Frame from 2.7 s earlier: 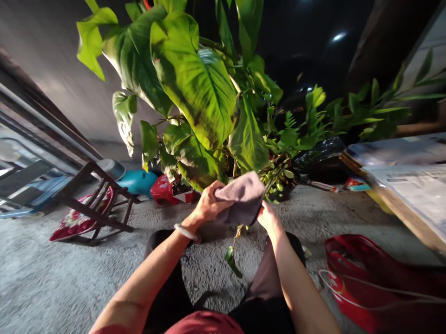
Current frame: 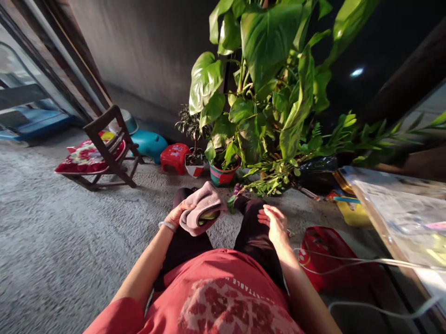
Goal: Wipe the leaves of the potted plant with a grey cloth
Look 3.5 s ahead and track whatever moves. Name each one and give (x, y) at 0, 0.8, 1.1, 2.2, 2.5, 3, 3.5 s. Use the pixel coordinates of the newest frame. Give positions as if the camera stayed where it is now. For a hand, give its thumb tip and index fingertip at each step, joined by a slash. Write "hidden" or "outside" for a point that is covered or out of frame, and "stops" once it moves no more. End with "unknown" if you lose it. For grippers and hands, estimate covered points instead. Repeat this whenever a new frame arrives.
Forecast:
grey cloth: (202, 209) (203, 208) (206, 206) (243, 160) (259, 141) (291, 155) (261, 175)
right hand: (263, 206)/(264, 206) (254, 204)/(255, 205) (254, 202)/(255, 202) (244, 211)/(241, 211) (250, 214)/(249, 215) (258, 210)/(256, 210) (286, 200)/(282, 200)

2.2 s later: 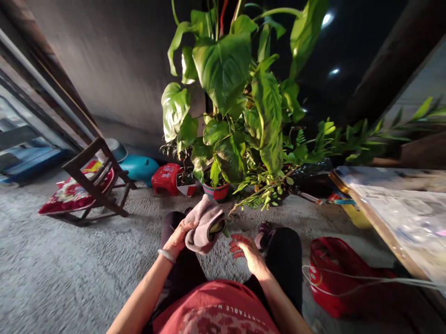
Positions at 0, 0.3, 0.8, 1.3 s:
grey cloth: (221, 188) (233, 167) (268, 178) (244, 199)
right hand: (234, 240)/(232, 238) (243, 240)/(243, 239) (251, 234)/(250, 233) (279, 220)/(276, 219)

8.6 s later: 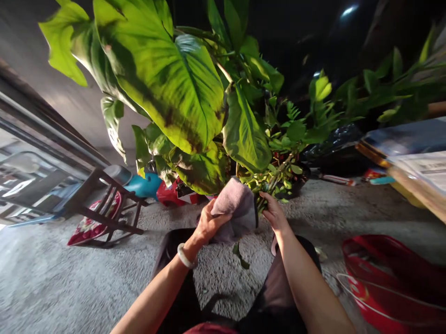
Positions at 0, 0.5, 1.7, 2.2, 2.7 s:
grey cloth: (235, 210) (242, 215) (240, 237) (247, 248) (254, 218)
left hand: (228, 219)/(228, 209) (233, 226)/(231, 215) (234, 235)/(235, 224) (238, 247)/(241, 234) (242, 225)/(243, 214)

